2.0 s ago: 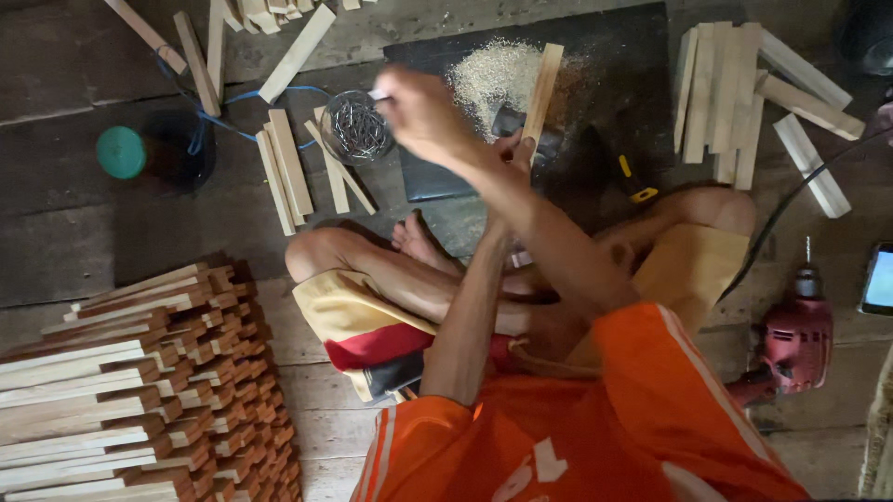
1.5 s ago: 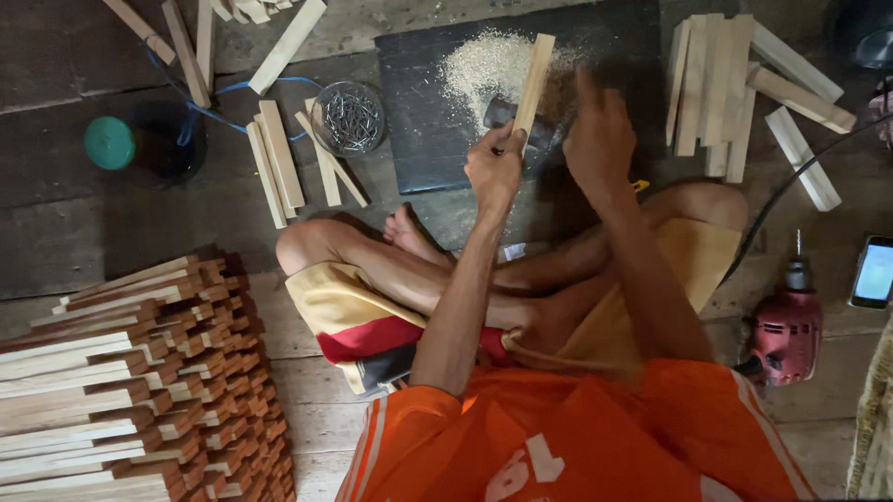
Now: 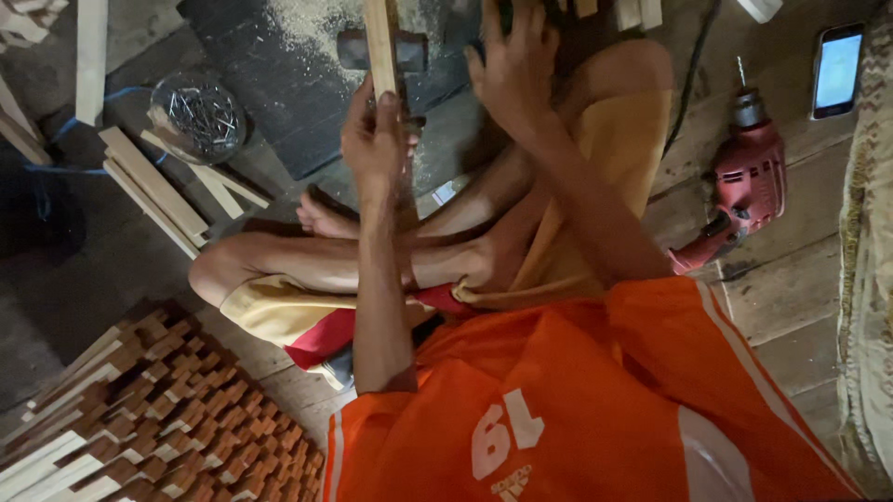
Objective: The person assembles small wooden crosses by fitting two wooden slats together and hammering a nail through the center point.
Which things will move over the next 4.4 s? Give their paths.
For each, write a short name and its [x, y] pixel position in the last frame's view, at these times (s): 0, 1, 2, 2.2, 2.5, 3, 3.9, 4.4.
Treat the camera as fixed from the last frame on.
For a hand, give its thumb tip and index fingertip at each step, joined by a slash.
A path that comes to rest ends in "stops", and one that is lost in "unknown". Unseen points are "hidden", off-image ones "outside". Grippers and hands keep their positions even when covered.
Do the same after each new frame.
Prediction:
hammer with black and yellow handle: hidden [392, 79] [441, 55] [452, 56] [450, 62] [446, 60] [438, 76] [452, 60]
joined pair of wooden slats: [381, 56] [371, 63] [408, 69] [402, 54] [398, 48] [400, 51] [394, 39] [393, 42]
left hand: [390, 104]/[376, 78] [381, 110]/[367, 85] [407, 124]/[376, 101] [409, 123]/[382, 108] [416, 118]/[384, 101] [398, 113]/[380, 109] [375, 114]/[381, 119] [375, 115]/[383, 121]
right hand: [464, 51]/outside [409, 100]/[415, 78] [449, 81]/[457, 55] [464, 81]/[463, 66] [456, 76]/[464, 61] [453, 76]/[460, 68] [448, 83]/[461, 124] [461, 95]/[471, 106]

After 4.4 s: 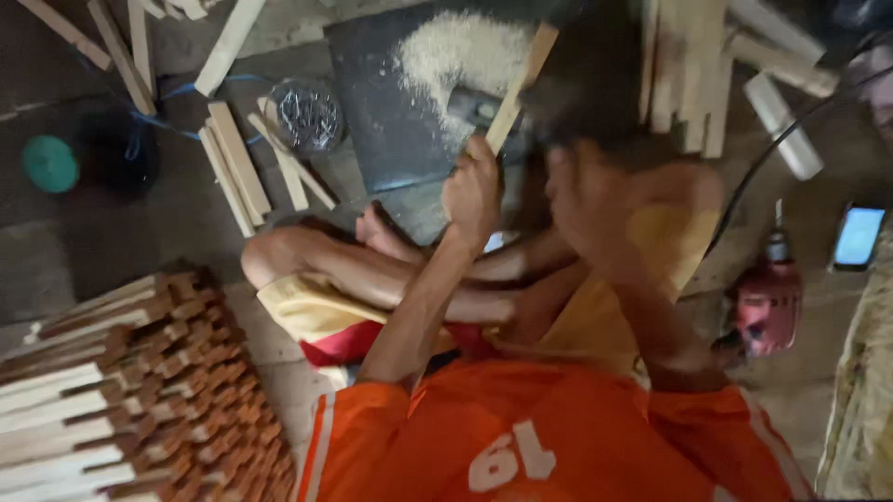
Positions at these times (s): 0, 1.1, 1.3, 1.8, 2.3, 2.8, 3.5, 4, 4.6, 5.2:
joined pair of wooden slats: [512, 106] [514, 167] [475, 220] [504, 233] [524, 226] [526, 209] [637, 158] [495, 183] [510, 175] [507, 174]
short wooden slat: hidden hidden hidden hidden hidden outside [443, 25] [475, 132] [480, 174] [480, 178]
left hand: [474, 159]/[478, 165] [502, 188]/[514, 195] [438, 166]/[473, 190] [442, 210]/[447, 196] [396, 202]/[395, 178] outside [346, 39]/outside [454, 90]/outside [489, 148]/[472, 119] [499, 131]/[482, 113]
right hand: [561, 167]/[562, 176] [524, 229]/[516, 218] [493, 285]/[491, 266] [529, 283]/[531, 262] [551, 271]/[546, 253] [546, 271]/[544, 265] [610, 229]/[588, 256] [517, 269]/[523, 226] [525, 273]/[529, 235] [522, 267]/[521, 223]

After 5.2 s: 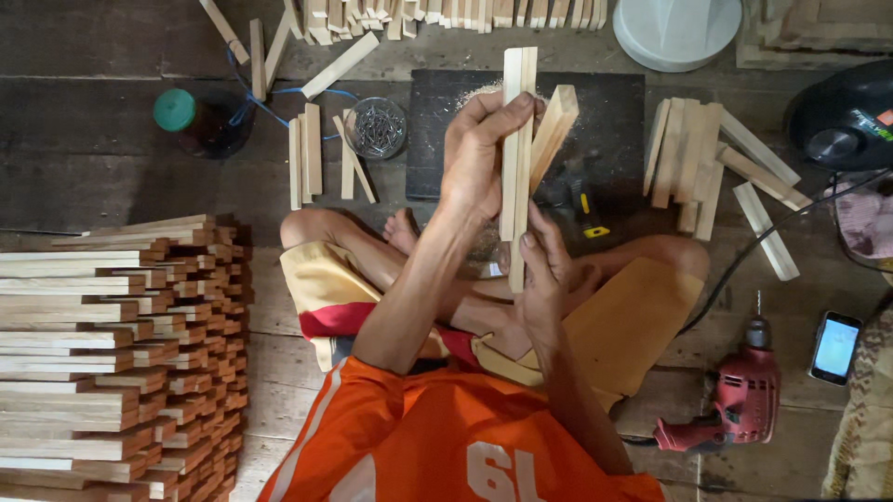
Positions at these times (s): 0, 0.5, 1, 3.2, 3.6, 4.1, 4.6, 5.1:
joined pair of wooden slats: [530, 167] [562, 173] [568, 250] [558, 279] [557, 277] [564, 268] [571, 260] [629, 160]
short wooden slat: [511, 146] [539, 158] [431, 53] hidden hidden hidden hidden hidden
short wooden slat: hidden hidden hidden outside outside outside outside [523, 110]
left hand: [532, 105]/[523, 103] [544, 201]/[532, 176] [437, 98]/[442, 103] [460, 16]/outside [472, 14]/outside outside outside [526, 86]/[545, 67]
right hand: [526, 246]/[533, 212] [537, 251]/[556, 231] [563, 311]/[571, 295] [584, 328]/[588, 327] [575, 326]/[567, 313] unknown

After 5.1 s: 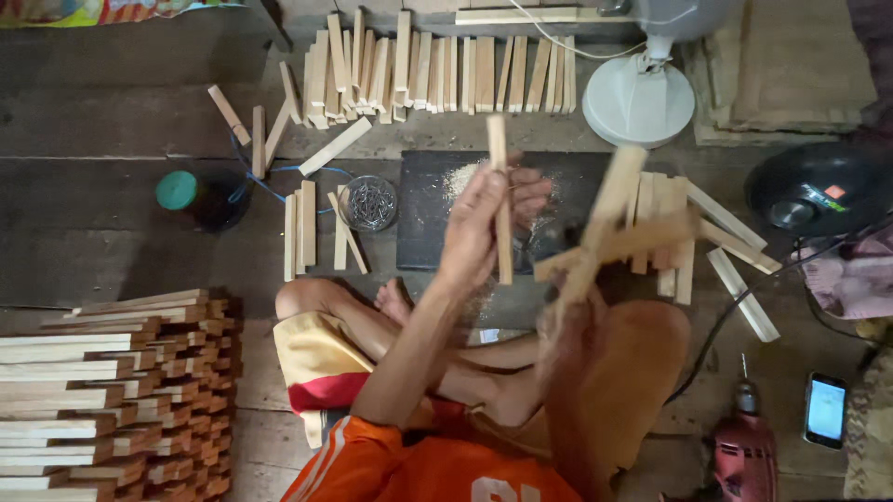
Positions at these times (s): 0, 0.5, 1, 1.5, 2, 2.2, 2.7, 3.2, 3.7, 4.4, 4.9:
joined pair of wooden slats: [597, 244] [529, 230] [528, 236] [530, 244] [594, 216] [577, 222] [541, 242] [536, 250] [534, 253] [531, 258] [531, 268]
short wooden slat: [500, 199] [508, 226] [509, 222] [513, 231] [557, 205] [552, 218] [521, 239] [518, 239] [517, 241] [518, 249] [516, 258]
left hand: [500, 182]/[517, 164] [523, 203]/[516, 192] [526, 196]/[519, 188] [533, 209]/[525, 196] [571, 298]/[584, 281] [535, 285]/[580, 293] [543, 221]/[530, 194] [537, 217]/[528, 194] [534, 222]/[526, 197] [536, 231]/[529, 210] [538, 245]/[529, 217]
right hand: [548, 316]/[552, 278] [517, 305]/[533, 281] [527, 312]/[534, 282] [517, 314]/[532, 288] [591, 303]/[567, 288] [565, 305]/[567, 288] [522, 322]/[540, 292] [523, 323]/[537, 295] [521, 327]/[539, 297] [519, 328]/[535, 301] [518, 331]/[531, 308]

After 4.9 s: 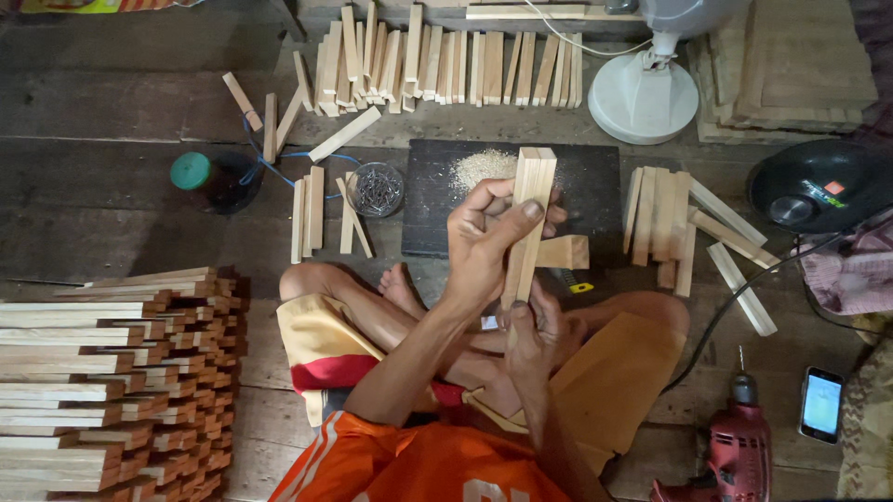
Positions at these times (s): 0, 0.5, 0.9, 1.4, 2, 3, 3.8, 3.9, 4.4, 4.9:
joined pair of wooden slats: [534, 251] [535, 256] [518, 256] [462, 245] [475, 271] [481, 268] [479, 271] [479, 267] stops
short wooden slat: [520, 229] [520, 229] [534, 233] [538, 243] [528, 249] [503, 227] [505, 225] stops
red electric drill: [738, 452] [738, 452] [738, 452] [738, 452] [738, 452] [737, 452] [691, 327] [647, 283] [554, 189] [550, 184]
left hand: [542, 213]/[535, 189] [542, 217]/[534, 192] [548, 253]/[535, 220] [546, 260]/[538, 236] [528, 268]/[527, 245] [502, 235]/[500, 228] [501, 234]/[500, 229] [501, 233]/[502, 228] [503, 232]/[506, 226] [503, 228]/[506, 222]
right hand: [519, 312]/[533, 290] [519, 314]/[531, 291] [564, 286]/[562, 265] [556, 256]/[603, 226] [546, 250]/[558, 234] outside/[711, 477] [697, 395]/[712, 358] [657, 347]/[708, 294] [573, 223]/[592, 164] [569, 215]/[591, 161]

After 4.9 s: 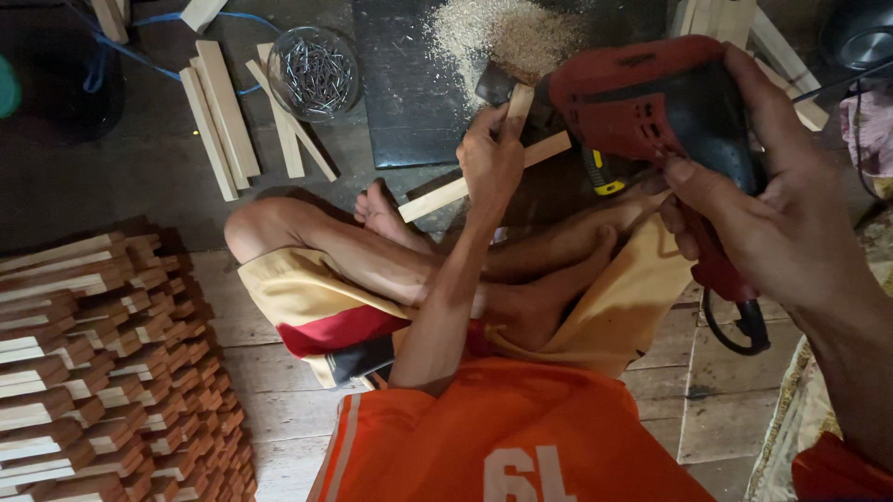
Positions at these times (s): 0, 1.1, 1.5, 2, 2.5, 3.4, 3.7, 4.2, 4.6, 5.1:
red electric drill: [649, 105] [633, 72] [624, 65] [613, 79] [608, 78] [594, 81] [605, 107] [800, 230] [769, 323] [750, 323]
left hand: [514, 128]/[515, 113] [513, 127]/[512, 118] [513, 121]/[511, 114] [512, 126]/[509, 111] [513, 126]/[507, 113] [511, 126]/[510, 120] [513, 133]/[513, 121] [511, 131]/[508, 118] [501, 125]/[497, 112] [503, 129]/[499, 118]
right hand: [682, 168]/[733, 59] [645, 147]/[690, 23] [640, 144]/[676, 18] [631, 145]/[664, 30] [625, 148]/[656, 35] [602, 152]/[633, 40] [610, 172]/[645, 53] [842, 325]/[787, 288] [764, 392]/[739, 356] [738, 378]/[729, 348]

